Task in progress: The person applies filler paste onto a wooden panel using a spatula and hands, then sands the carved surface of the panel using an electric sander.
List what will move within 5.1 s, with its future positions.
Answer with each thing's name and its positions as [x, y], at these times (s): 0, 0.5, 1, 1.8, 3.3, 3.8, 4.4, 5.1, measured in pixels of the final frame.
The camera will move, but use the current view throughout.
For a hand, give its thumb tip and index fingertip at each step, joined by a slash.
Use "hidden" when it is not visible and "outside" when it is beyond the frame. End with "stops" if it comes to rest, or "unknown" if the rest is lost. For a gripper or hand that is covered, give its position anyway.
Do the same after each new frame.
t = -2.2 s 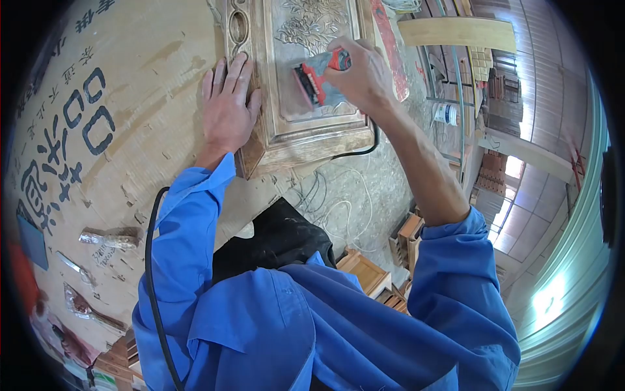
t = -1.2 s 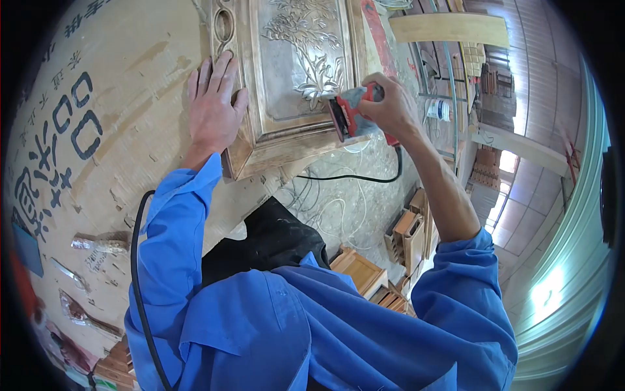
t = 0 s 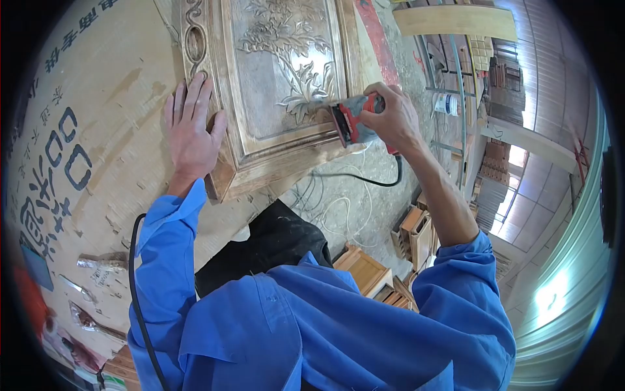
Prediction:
red and grey electric sander: [357, 119] [342, 86] [343, 93] [332, 70] [334, 57] [343, 75] [333, 32] [337, 28]
right hand: [363, 117]/[365, 98] [355, 75]/[357, 60] [352, 80]/[354, 64] [339, 64]/[333, 46] [343, 47]/[342, 30] [354, 65]/[353, 47] [340, 25]/[331, 7] [346, 20]/[341, 3]

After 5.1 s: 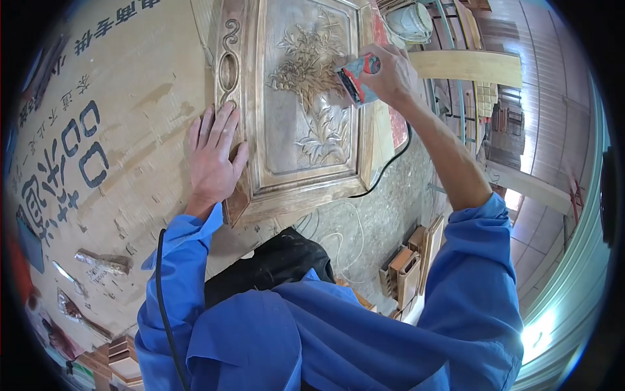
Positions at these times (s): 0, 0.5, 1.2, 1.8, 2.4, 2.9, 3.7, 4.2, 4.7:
red and grey electric sander: [359, 79] [337, 61] [362, 58] [359, 31] [366, 36] [347, 19] [340, 19] [337, 41] [392, 199]
right hand: [369, 73]/[367, 55] [343, 58]/[334, 41] [370, 49]/[371, 35] [364, 24]/[358, 8] [367, 26]/[367, 14] [353, 11]/outside [345, 13]/outside [341, 33]/[335, 18] [400, 202]/[413, 184]

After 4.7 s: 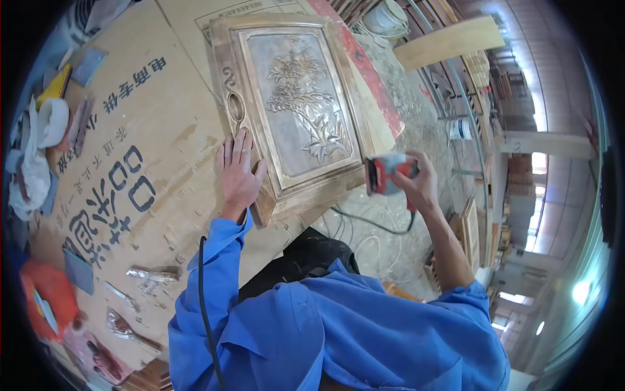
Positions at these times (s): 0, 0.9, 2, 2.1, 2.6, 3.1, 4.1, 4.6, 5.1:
red and grey electric sander: [390, 174] [406, 160] [355, 72] [347, 49] [358, 75] [386, 206] [279, 12] [263, 13] [296, 12]
left hand: [262, 159]/[250, 133] [268, 179]/[256, 153] [257, 156]/[249, 126] [257, 156]/[248, 125] [258, 157]/[247, 127] [257, 153]/[247, 127] [257, 151]/[243, 120] stops
right hand: [396, 174]/[403, 157] [412, 161]/[415, 144] [360, 67]/[360, 57] [351, 41]/[351, 35] [364, 68]/[362, 62] [394, 199]/[392, 186] [281, 3]/outside [265, 6]/[260, 0] [296, 1]/outside

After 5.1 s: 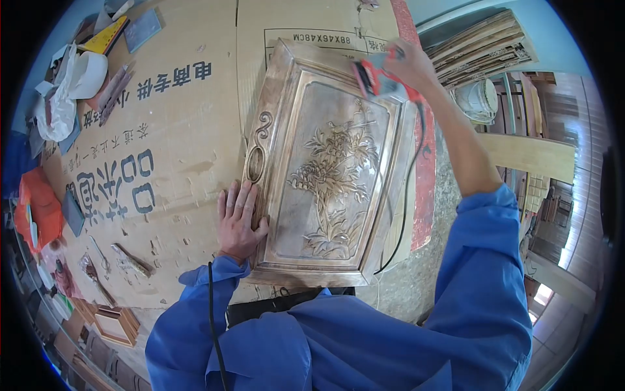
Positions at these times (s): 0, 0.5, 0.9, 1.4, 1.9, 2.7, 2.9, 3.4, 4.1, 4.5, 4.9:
red and grey electric sander: [380, 77] [268, 84] [240, 237] [268, 314] [339, 296] [394, 151] [383, 106] [303, 123] [303, 326] [369, 302] [373, 287]
left hand: [261, 217]/[255, 186] [261, 220]/[252, 192] [239, 283]/[227, 264] [224, 278]/[216, 255] [250, 278]/[253, 255] [262, 244]/[263, 219] [262, 244]/[263, 218] [261, 244]/[258, 220] [252, 257]/[249, 231] [271, 239]/[267, 212] [273, 238]/[269, 211]
right hand: [386, 64]/[388, 53] [262, 64]/[270, 56] [242, 234]/[249, 218] [273, 317]/[279, 306] [345, 302]/[357, 289] [401, 144]/[410, 130] [385, 93]/[395, 86] [303, 110]/[316, 105] [308, 331]/[318, 316] [371, 304]/[386, 295] [377, 287]/[389, 277]

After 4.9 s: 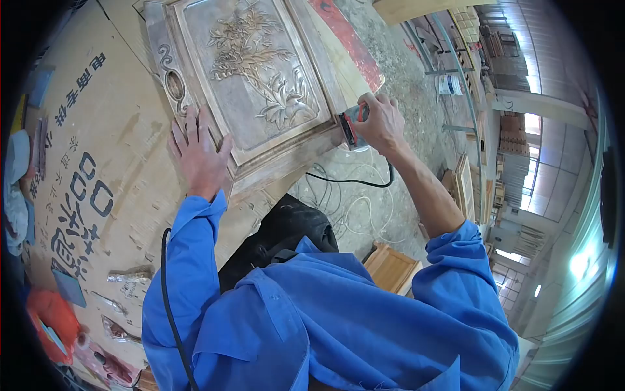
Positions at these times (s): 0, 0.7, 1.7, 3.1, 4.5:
red and grey electric sander: [355, 125] [339, 95] outside outside outside
right hand: [359, 122]/[363, 106] [343, 91]/[346, 74] outside outside outside

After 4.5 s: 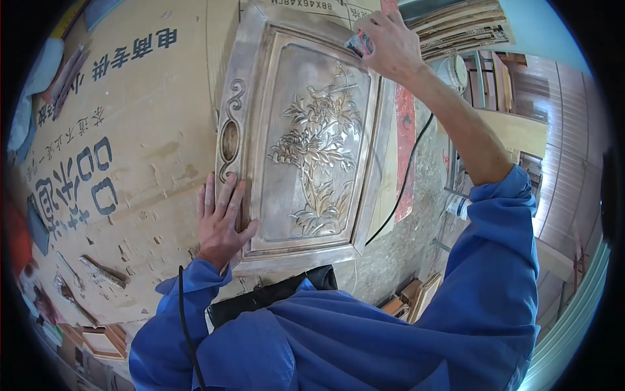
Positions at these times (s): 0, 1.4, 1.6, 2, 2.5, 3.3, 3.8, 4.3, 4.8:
red and grey electric sander: [360, 45] [390, 59] [390, 60] [328, 27] [295, 29] [292, 35] [284, 3] stops
right hand: [367, 48]/[361, 34] [398, 65]/[390, 48] [402, 65]/[391, 46] [333, 27]/[328, 17] [285, 9]/outside [286, 14]/[304, 8] outside outside outside

